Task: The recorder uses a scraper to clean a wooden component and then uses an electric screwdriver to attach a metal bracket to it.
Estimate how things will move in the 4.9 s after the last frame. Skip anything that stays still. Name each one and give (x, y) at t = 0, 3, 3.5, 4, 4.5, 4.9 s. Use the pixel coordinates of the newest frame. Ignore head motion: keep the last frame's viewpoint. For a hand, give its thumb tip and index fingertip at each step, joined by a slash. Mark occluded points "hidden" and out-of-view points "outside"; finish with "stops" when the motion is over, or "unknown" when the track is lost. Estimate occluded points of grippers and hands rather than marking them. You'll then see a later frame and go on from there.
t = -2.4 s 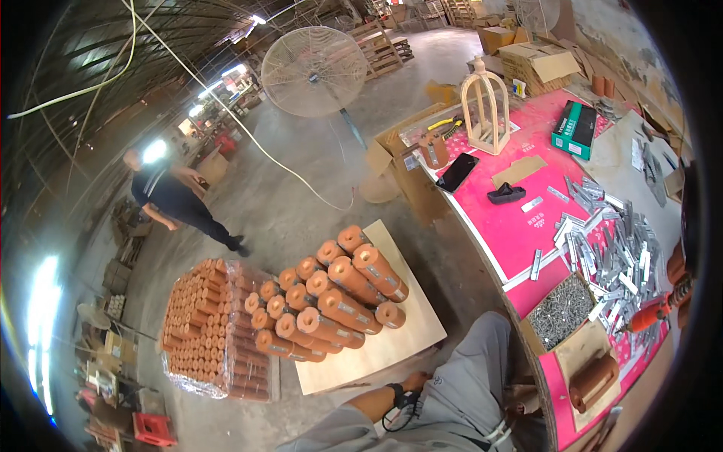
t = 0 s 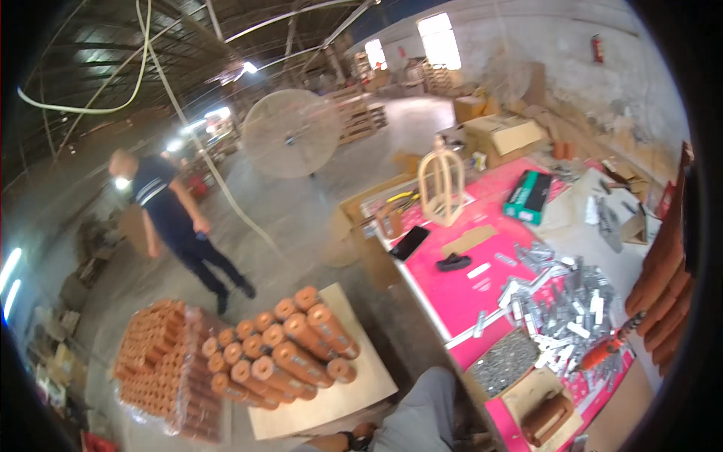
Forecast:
left hand: (379, 431)/(379, 429) (381, 427)/(381, 421) (381, 428)/(381, 422) (382, 426)/(381, 420) (389, 416)/(387, 409) (392, 415)/(390, 409)

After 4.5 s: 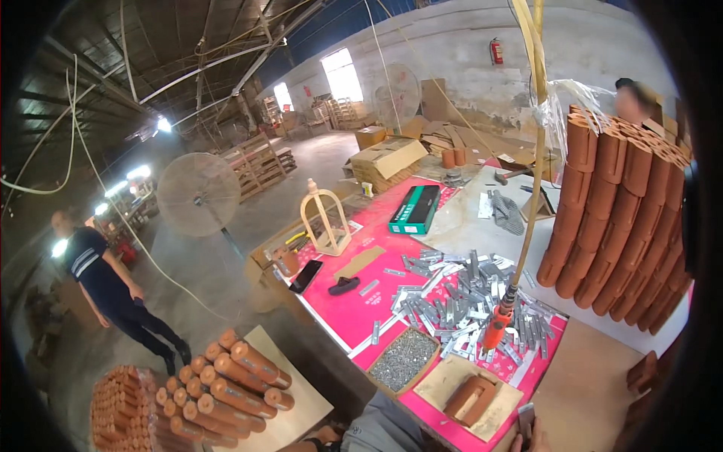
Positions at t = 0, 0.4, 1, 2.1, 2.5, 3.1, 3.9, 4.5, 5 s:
flat metal scraper blade: (526, 421) (528, 422) (527, 424) (526, 425) (493, 415) (493, 406) (494, 407) (487, 410) (487, 409)
left hand: (345, 434)/(343, 429) (348, 433)/(345, 428) (325, 448)/(326, 445) (458, 427)/(484, 371) (457, 427)/(484, 373) stops
right hand: (521, 436)/(537, 417) (522, 436)/(538, 419) (522, 438)/(540, 418) (519, 437)/(538, 418) (493, 433)/(509, 404) (497, 419)/(500, 401) (497, 425)/(500, 400) (489, 430)/(492, 405) (489, 425)/(488, 403)

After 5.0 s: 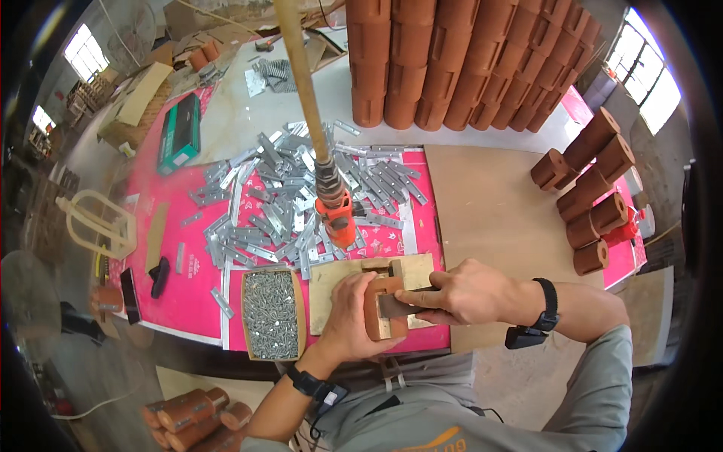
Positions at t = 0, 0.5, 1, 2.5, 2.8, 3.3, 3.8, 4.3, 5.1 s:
flat metal scraper blade: (409, 303) (457, 324) (500, 281) (492, 276) (495, 287) (496, 288) (496, 289) (499, 285) (508, 269)
brown slotted wooden cylinder: (385, 308) (384, 298) (388, 284) (415, 332) (372, 310) (369, 309) (373, 307) (375, 303) (380, 301)
left hand: (399, 334)/(373, 274) (397, 328)/(370, 270) (387, 278)/(380, 258) (434, 366)/(436, 349) (391, 332)/(372, 315) (361, 330)/(338, 294) (391, 338)/(340, 302) (388, 332)/(342, 287) (370, 372)/(372, 349)
right hand: (427, 317)/(403, 296) (478, 332)/(461, 320) (497, 291)/(501, 270) (491, 281)/(496, 259) (495, 298)/(502, 275) (493, 302)/(501, 276) (491, 303)/(499, 277) (494, 300)/(500, 275) (428, 333)/(427, 293)

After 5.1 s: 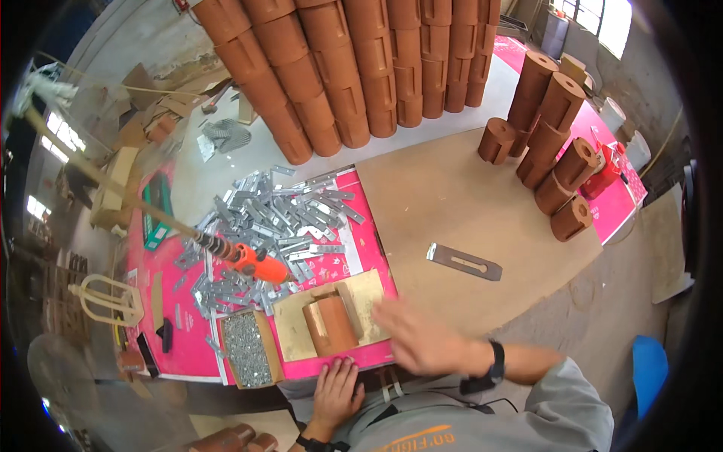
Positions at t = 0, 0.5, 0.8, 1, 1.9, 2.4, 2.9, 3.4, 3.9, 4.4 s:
left hand: (359, 386)/(353, 366) (361, 374)/(361, 358) (360, 375)/(362, 364) (359, 375)/(362, 367) (383, 380)/(389, 368) (348, 395)/(350, 388) (338, 400)/(334, 393) (348, 392)/(344, 385) (264, 380)/(259, 375) (274, 314)/(267, 306)
right hand: (390, 345)/(376, 308) (378, 275)/(365, 255) (392, 300)/(383, 272) (401, 319)/(392, 290) (409, 384)/(398, 353) (379, 299)/(367, 277) (358, 257)/(358, 254) (373, 253)/(372, 248) (424, 344)/(409, 339) (467, 280)/(470, 259)

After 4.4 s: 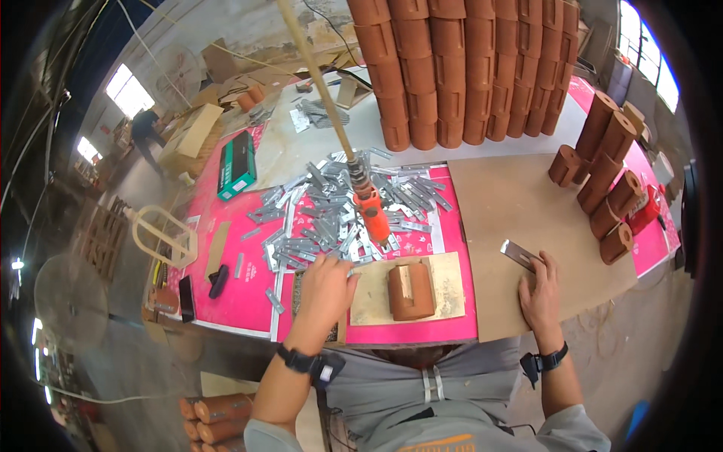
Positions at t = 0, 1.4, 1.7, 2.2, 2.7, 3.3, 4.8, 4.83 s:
left hand: (352, 277)/(347, 268) (394, 271)/(390, 249) (394, 272)/(393, 253) (395, 274)/(392, 255) (393, 273)/(391, 255) (396, 274)/(395, 259) (411, 331)/(398, 253) (411, 331)/(399, 253)

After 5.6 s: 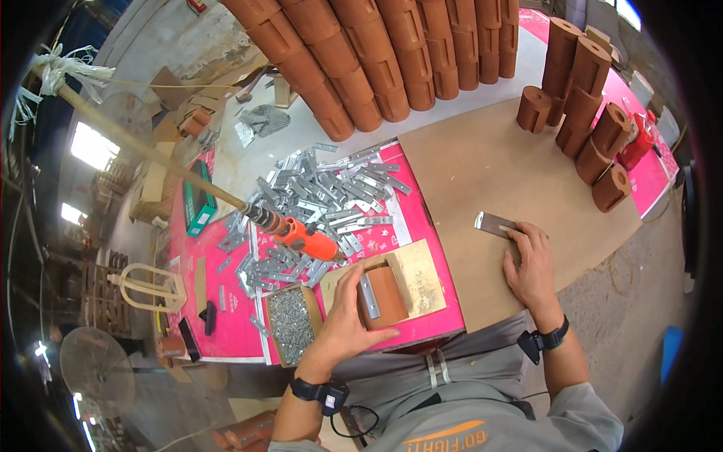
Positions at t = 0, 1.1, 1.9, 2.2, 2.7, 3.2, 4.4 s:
orange electric screwdriver: (305, 240) (312, 231) (480, 261) (483, 282) (439, 308) (370, 337) (372, 289)
left hand: (393, 333)/(367, 270) (409, 331)/(356, 277) (347, 301)/(342, 302) (343, 300)/(340, 297) (382, 339)/(375, 321) (385, 343)/(384, 337) (394, 302)/(389, 294)
right hand: (512, 254)/(515, 233) (321, 244)/(312, 215) (471, 276)/(447, 252) (468, 304)/(447, 279) (416, 326)/(396, 300) (370, 330)/(351, 299) (365, 284)/(350, 260)

